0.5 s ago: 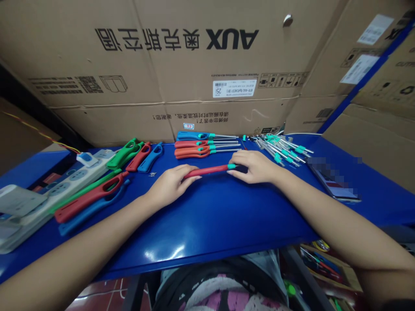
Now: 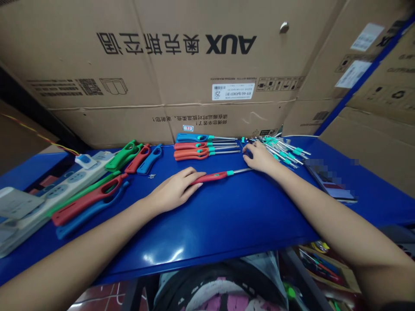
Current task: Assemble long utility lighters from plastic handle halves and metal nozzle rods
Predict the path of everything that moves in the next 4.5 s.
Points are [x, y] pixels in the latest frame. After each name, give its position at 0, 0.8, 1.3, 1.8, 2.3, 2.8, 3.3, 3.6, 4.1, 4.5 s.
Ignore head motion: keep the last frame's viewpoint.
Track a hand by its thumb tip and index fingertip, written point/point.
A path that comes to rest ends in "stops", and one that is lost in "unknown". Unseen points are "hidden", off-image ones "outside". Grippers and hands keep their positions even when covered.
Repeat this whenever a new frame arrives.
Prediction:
red utility lighter: [215, 176] [216, 187] [211, 197] [211, 196] [212, 190] [215, 189] stops
small screwdriver: [246, 151] [206, 162] [166, 175] [167, 171] [191, 155] [201, 155] stops
left hand: [201, 186]/[207, 176] [208, 198]/[211, 186] [211, 209]/[215, 196] [211, 208]/[215, 193] [204, 189]/[204, 178] [178, 165]/[190, 162] [183, 166]/[189, 163] [185, 163]/[186, 157] [188, 167]/[189, 157] [187, 167]/[189, 158]
right hand: [245, 156]/[243, 152] [205, 161]/[201, 162] [174, 172]/[168, 172] [175, 171]/[169, 170] [199, 139]/[197, 152] [210, 142]/[208, 152] [209, 141]/[208, 151] [214, 137]/[212, 150] stops

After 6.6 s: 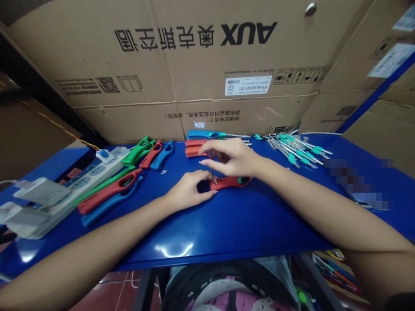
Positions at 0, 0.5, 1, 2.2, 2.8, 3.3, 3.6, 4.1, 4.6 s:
right hand: [204, 164]/[200, 160] [205, 170]/[200, 163] [204, 163]/[200, 162] [206, 170]/[213, 165] [204, 166]/[218, 166] [198, 174]/[220, 167] [207, 164]/[211, 164] [203, 163]/[206, 164] [202, 162]/[210, 161]

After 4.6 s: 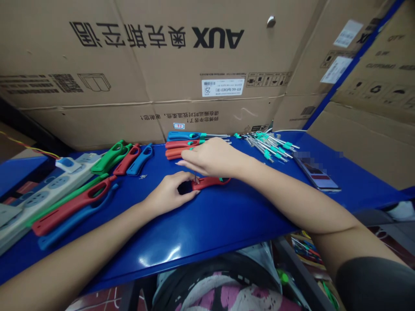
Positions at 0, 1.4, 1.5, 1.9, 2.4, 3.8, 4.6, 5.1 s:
red utility lighter: [213, 181] [212, 180] [211, 182] [200, 185] [202, 185] [206, 183] [204, 184] [201, 185]
right hand: [180, 164]/[190, 162] [189, 167]/[196, 163] [181, 169]/[195, 164] [189, 165]/[183, 167] [192, 169]/[195, 169] [194, 169]/[188, 173] [190, 169]/[188, 172] [195, 170]/[196, 173]

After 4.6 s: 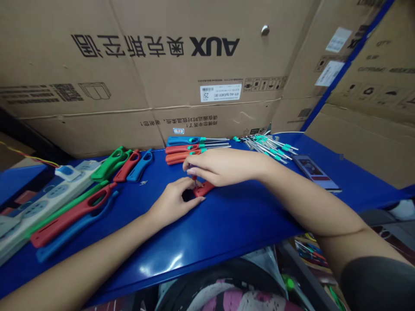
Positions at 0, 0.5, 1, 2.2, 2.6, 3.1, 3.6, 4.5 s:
red utility lighter: [205, 188] [203, 190] [201, 191] [192, 143] stops
small screwdriver: [195, 177] [196, 180] hidden [247, 145] stops
left hand: [203, 197]/[199, 192] [201, 197]/[200, 193] [200, 196]/[202, 189] [182, 148]/[182, 144] [182, 147]/[181, 143] [184, 149]/[181, 145] [178, 148]/[178, 144] [176, 147]/[176, 144]
right hand: [191, 174]/[189, 177] [196, 175]/[197, 178] [182, 175]/[195, 170] [250, 154]/[252, 152] stops

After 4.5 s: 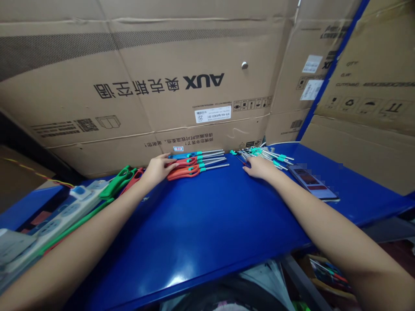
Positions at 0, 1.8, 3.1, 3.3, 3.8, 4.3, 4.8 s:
green plastic handle half: [115, 182] [119, 172] [205, 192] [204, 191] [198, 190] stops
green plastic handle half: [123, 184] [119, 185] [212, 205] [210, 207] [212, 205] [211, 204] [198, 204]
metal nozzle rod with teal collar and wires: hidden hidden hidden hidden [260, 154] [254, 149] [231, 168]
left hand: [176, 163]/[177, 161] [128, 173]/[124, 168] [197, 199]/[196, 185] [198, 198]/[197, 186] [206, 214]/[207, 206] [203, 211]/[205, 205] [188, 210]/[189, 201]
right hand: [244, 167]/[247, 165] [229, 172]/[227, 170] [218, 195]/[223, 196] [217, 195]/[227, 194] [262, 162]/[262, 159] [258, 155]/[260, 155] [229, 170]/[232, 170]

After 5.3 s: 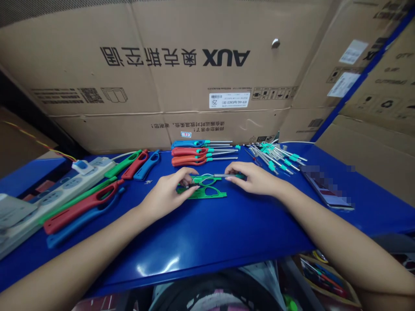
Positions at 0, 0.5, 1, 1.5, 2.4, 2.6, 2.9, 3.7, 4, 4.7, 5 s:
metal nozzle rod with teal collar and wires: [230, 176] [233, 184] [233, 191] [232, 192] [231, 195] [231, 193] stops
left hand: [197, 187]/[197, 176] [201, 192]/[201, 186] [199, 190]/[202, 187] [198, 191]/[201, 191] [199, 190]/[199, 191] [199, 190]/[199, 190] [199, 190]/[199, 191] [198, 195]/[200, 197] [200, 194]/[202, 196] [196, 200]/[202, 192] [196, 199]/[206, 187]
right hand: [228, 179]/[226, 178] [233, 188]/[231, 186] [234, 195]/[235, 193] [232, 195]/[234, 195] [233, 197]/[236, 197] [233, 194]/[235, 195] [235, 194]/[235, 195] [233, 191]/[236, 196] [235, 189]/[236, 193] [230, 193]/[231, 193] [228, 192]/[235, 193]

